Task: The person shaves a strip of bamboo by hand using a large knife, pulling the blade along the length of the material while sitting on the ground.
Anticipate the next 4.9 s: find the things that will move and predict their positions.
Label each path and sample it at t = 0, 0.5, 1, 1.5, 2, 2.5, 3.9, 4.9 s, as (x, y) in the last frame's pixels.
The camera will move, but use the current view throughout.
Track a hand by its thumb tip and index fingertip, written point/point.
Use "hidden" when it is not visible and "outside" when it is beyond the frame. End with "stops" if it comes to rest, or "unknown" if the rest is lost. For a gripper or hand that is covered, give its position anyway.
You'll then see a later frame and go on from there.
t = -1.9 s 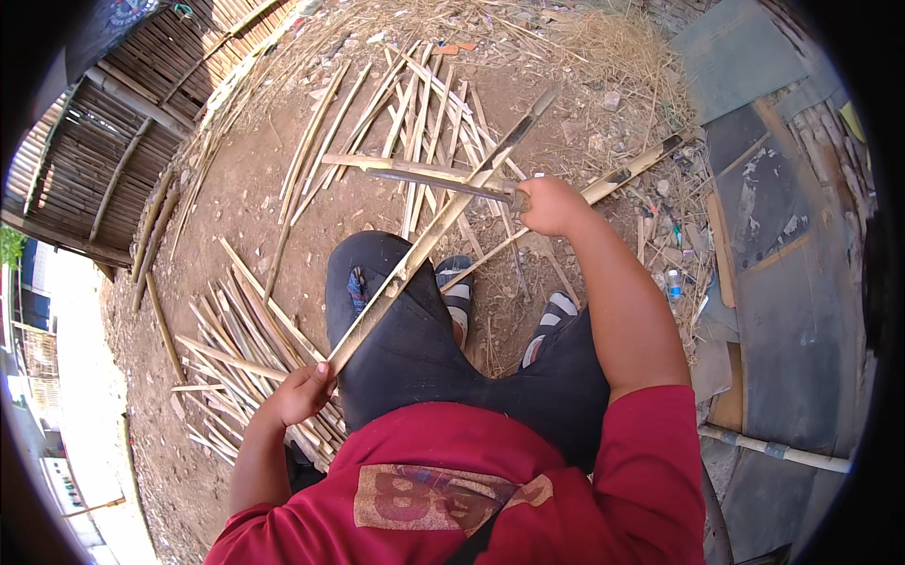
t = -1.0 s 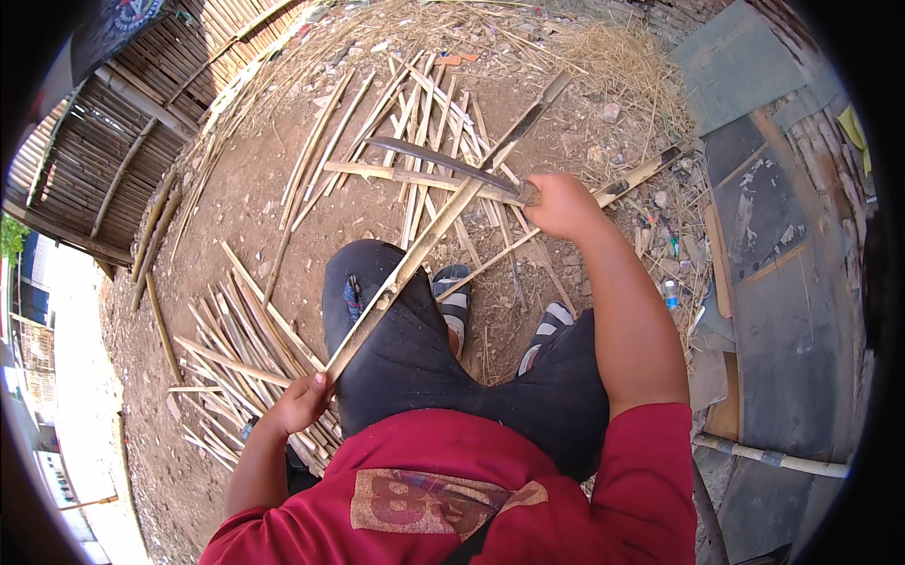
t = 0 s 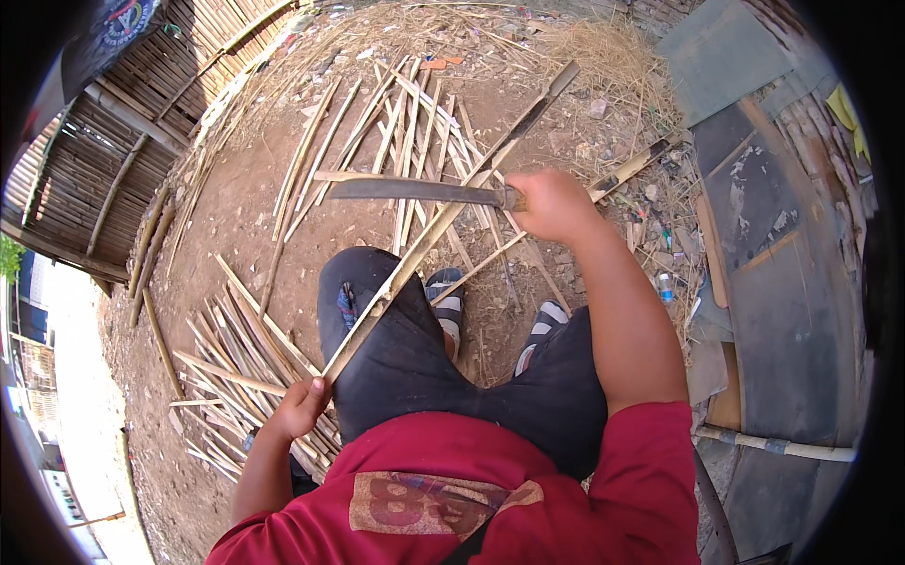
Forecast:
large knife with wooden handle: (436, 192) (452, 186) (476, 178) (473, 171) (418, 211) (427, 196) (423, 204) (438, 162)
long split bamboo strip: (441, 222) (446, 221) (454, 225) (445, 209) (452, 159) (462, 154) (458, 141) (472, 149)
left hand: (320, 376)/(321, 406) (319, 378)/(319, 407) (318, 378)/(317, 405) (321, 375)/(329, 405) (364, 319)/(379, 362) (386, 291)/(395, 332) (362, 314)/(370, 343) (364, 319)/(364, 338)
right hand: (529, 206)/(526, 188) (549, 195)/(537, 168) (570, 193)/(560, 168) (549, 207)/(546, 177) (520, 221)/(505, 196) (530, 199)/(528, 179) (519, 205)/(524, 183) (537, 193)/(540, 164)

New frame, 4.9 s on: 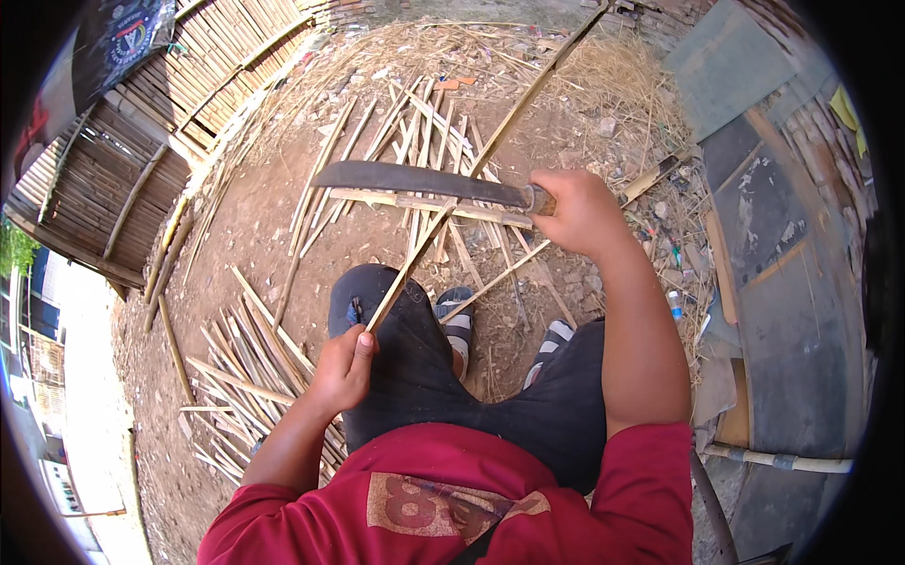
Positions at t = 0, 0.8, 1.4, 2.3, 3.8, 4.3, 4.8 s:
large knife with wooden handle: (441, 184) (567, 82) (682, 82) (593, 104) (453, 198) (485, 161) (460, 191)
long split bamboo strip: (474, 171) (504, 204) (582, 171) (564, 131) (537, 135) (536, 131) (548, 146)
left hand: (370, 332)/(370, 352) (380, 345)/(398, 382) (450, 267)/(427, 266) (440, 218)/(425, 220) (458, 218)/(445, 223) (455, 225)/(444, 230) (449, 228)/(438, 227)
right hand: (536, 213)/(539, 184) (530, 175)/(537, 176) (637, 143)/(645, 147) (597, 184)/(607, 172) (526, 227)/(531, 205) (538, 208)/(546, 195) (531, 220)/(539, 198)

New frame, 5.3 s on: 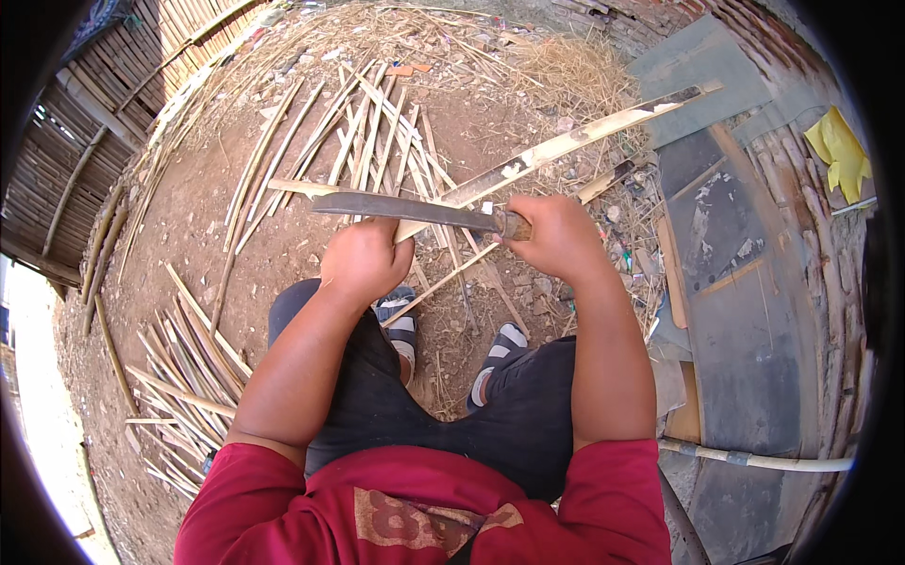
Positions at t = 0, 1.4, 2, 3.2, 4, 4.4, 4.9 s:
large knife with wooden handle: (431, 213) (373, 261) (360, 271) (407, 218) (406, 207) (385, 235) (472, 162)
long split bamboo strip: (534, 157) (383, 249) (393, 256) (402, 256) (392, 258) (401, 253) (402, 246)
left hand: (402, 236)/(386, 234) (298, 407)/(293, 428) (302, 409)/(291, 426) (300, 402)/(291, 420) (292, 407)/(286, 422) stops
right hand: (507, 233)/(519, 210) (451, 286)/(448, 260) (436, 287)/(430, 263) (472, 263)/(474, 248) (466, 261)/(467, 246) (469, 267)/(462, 249) (503, 240)/(500, 221)

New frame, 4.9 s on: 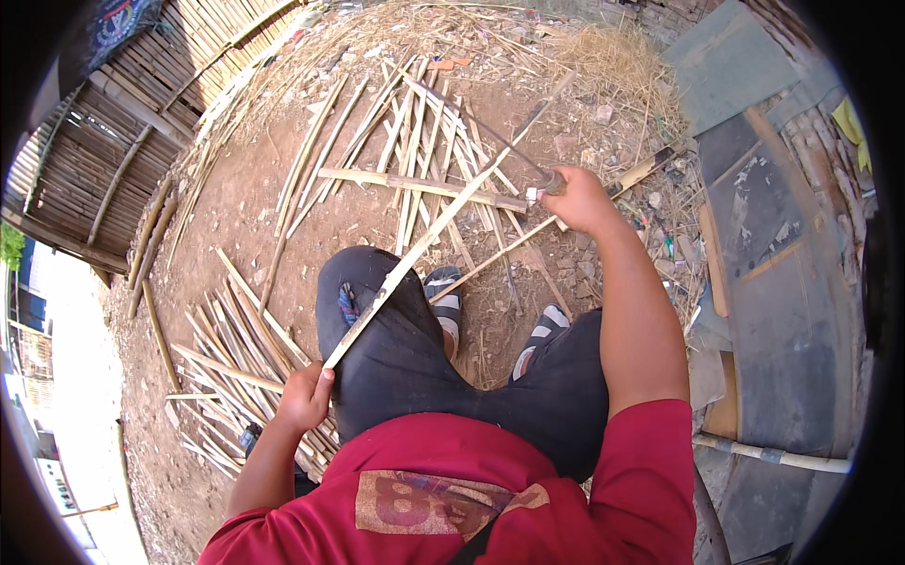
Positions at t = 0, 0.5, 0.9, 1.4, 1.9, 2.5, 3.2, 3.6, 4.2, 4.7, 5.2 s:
large knife with wooden handle: (502, 141) (527, 118) (442, 219) (448, 207) (457, 208) (552, 104) (548, 98) (540, 117) (495, 134) (620, 69) (722, 173)
long split bamboo strip: (441, 222) (439, 207) (441, 208) (453, 218) (454, 212) (459, 222) (462, 204) (460, 206) (456, 209) (485, 165) (623, 149)
left hand: (331, 369)/(321, 386) (326, 369)/(321, 387) (330, 374)/(320, 391) (333, 375)/(318, 385) (331, 374)/(319, 384) (336, 374)/(321, 383) (324, 368)/(320, 387) (325, 369)/(320, 386) (327, 368)/(323, 383) (375, 282)/(346, 282) (491, 225)/(484, 233)
right hand: (534, 212)/(532, 195) (549, 191)/(558, 182) (529, 225)/(523, 201) (530, 214)/(530, 187) (538, 216)/(540, 189) (574, 186)/(589, 165) (572, 172)/(596, 143) (569, 187)/(580, 177) (528, 202)/(537, 188) (564, 134)/(576, 134) (683, 171)/(683, 179)

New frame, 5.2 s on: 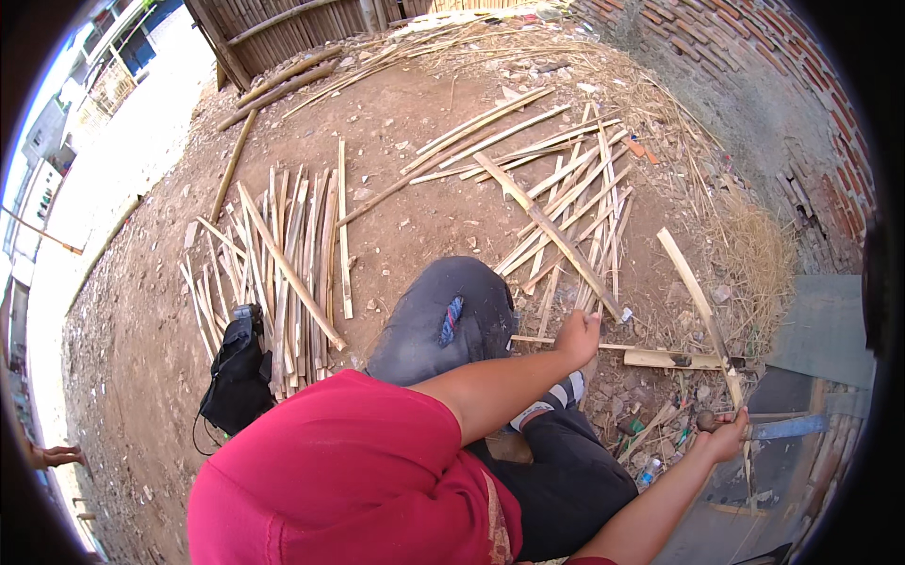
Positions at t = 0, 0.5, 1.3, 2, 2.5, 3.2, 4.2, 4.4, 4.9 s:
large knife with wooden handle: (768, 429) (763, 469) (765, 460) (763, 458) (763, 459) (765, 445) (772, 418) (772, 414) (784, 346)
long split bamboo strip: (724, 353) (738, 393) (734, 375) (729, 379) (726, 383) (722, 371) (722, 357) (722, 353) (691, 297)
left hand: (594, 329)/(582, 327) (542, 420)/(523, 403) (527, 415)/(523, 402) (527, 414)/(525, 401) (528, 411)/(536, 398) (528, 413)/(544, 391) (559, 412)/(561, 394) (625, 401)/(638, 374) (567, 249)/(564, 214)
right hand: (747, 406)/(741, 411) (750, 441)/(744, 449) (750, 433)/(746, 439) (749, 432)/(744, 437) (748, 432)/(744, 437) (746, 421)/(743, 425) (746, 399)/(746, 403) (745, 392)/(746, 395) (741, 338)/(741, 334)

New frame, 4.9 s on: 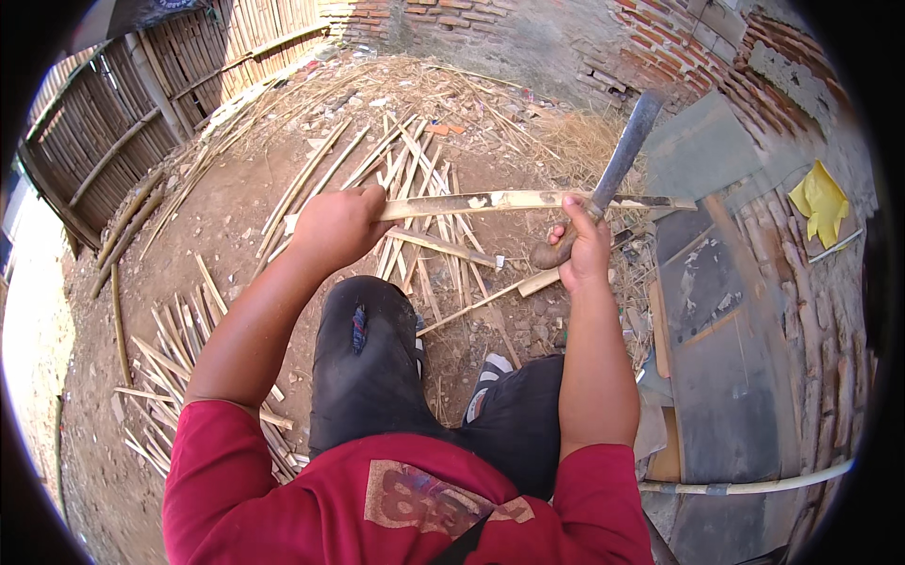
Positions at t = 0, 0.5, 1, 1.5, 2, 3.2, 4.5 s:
large knife with wooden handle: (611, 181) (426, 266) (396, 292) (426, 240) (481, 204) (443, 224) (435, 247)
long split bamboo strip: (502, 201) (432, 250) (404, 260) (414, 252) (420, 260) (413, 244) (423, 251)
left hand: (388, 229)/(372, 207) (339, 345)/(305, 357) (321, 359)/(298, 375) stops
right hand: (568, 200)/(570, 199) (487, 288)/(488, 261) (462, 299)/(468, 277) (473, 285)/(478, 269) (495, 264)/(502, 248) (487, 274)/(490, 259) (493, 280)/(497, 263)

